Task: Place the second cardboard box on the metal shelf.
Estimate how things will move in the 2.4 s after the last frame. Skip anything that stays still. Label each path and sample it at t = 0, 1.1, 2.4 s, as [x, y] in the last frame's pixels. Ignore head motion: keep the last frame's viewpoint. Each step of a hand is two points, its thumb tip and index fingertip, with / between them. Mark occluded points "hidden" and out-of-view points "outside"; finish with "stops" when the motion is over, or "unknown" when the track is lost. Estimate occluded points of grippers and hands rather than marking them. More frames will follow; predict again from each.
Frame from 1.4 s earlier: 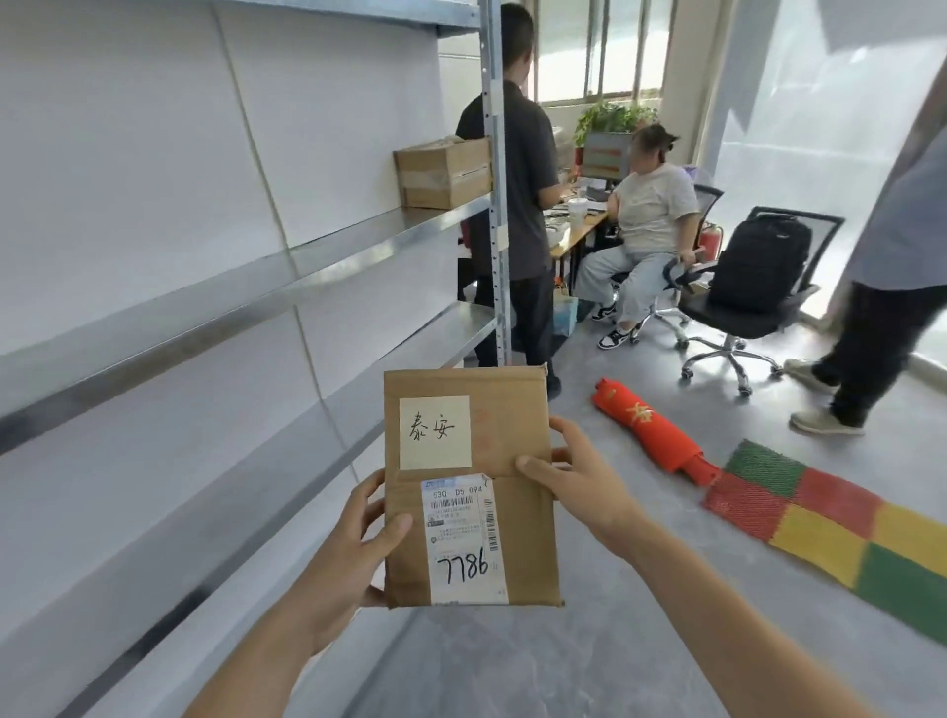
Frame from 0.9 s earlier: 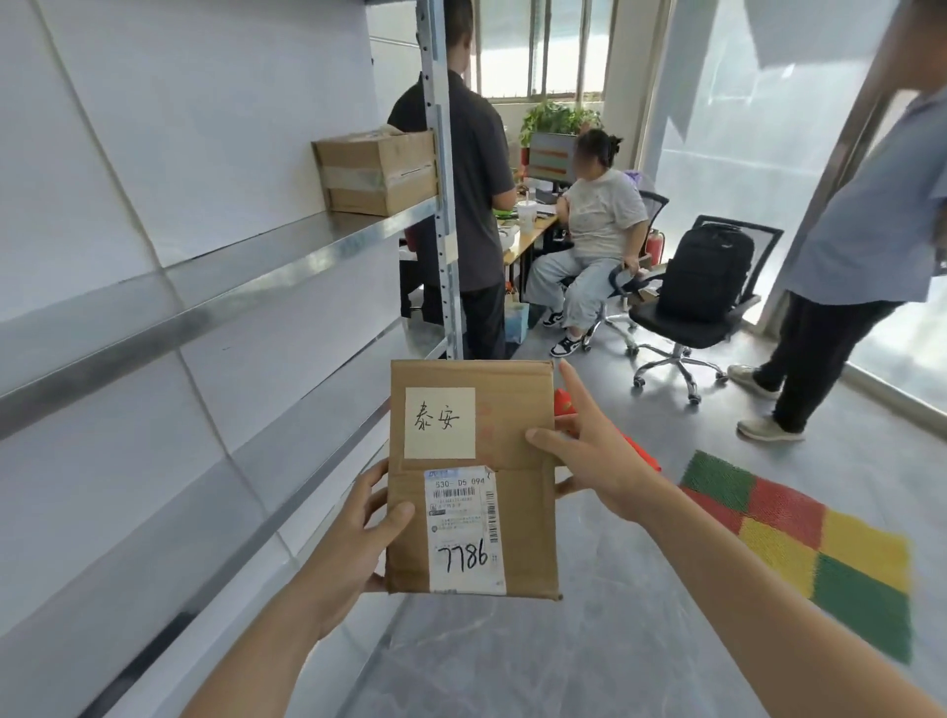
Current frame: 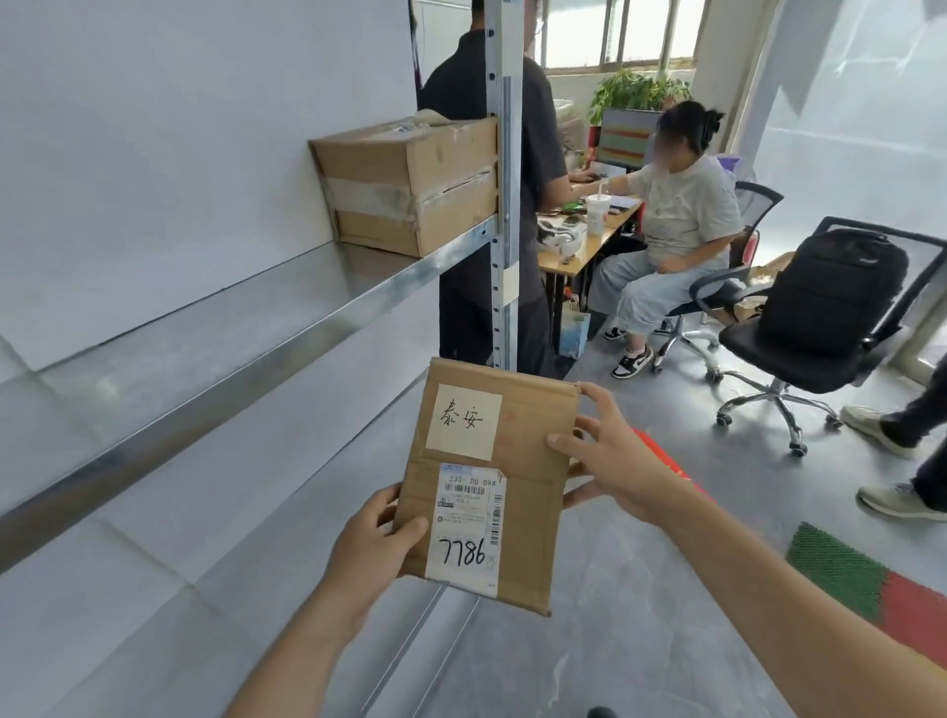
small cardboard box with yellow note and shipping label: [487, 484] [455, 368] [441, 372]
left hand: [420, 520]/[418, 487] [397, 385]/[388, 390] [371, 384]/[378, 379]
right hand: [549, 438]/[565, 387] [498, 350]/[506, 329] [480, 350]/[489, 359]

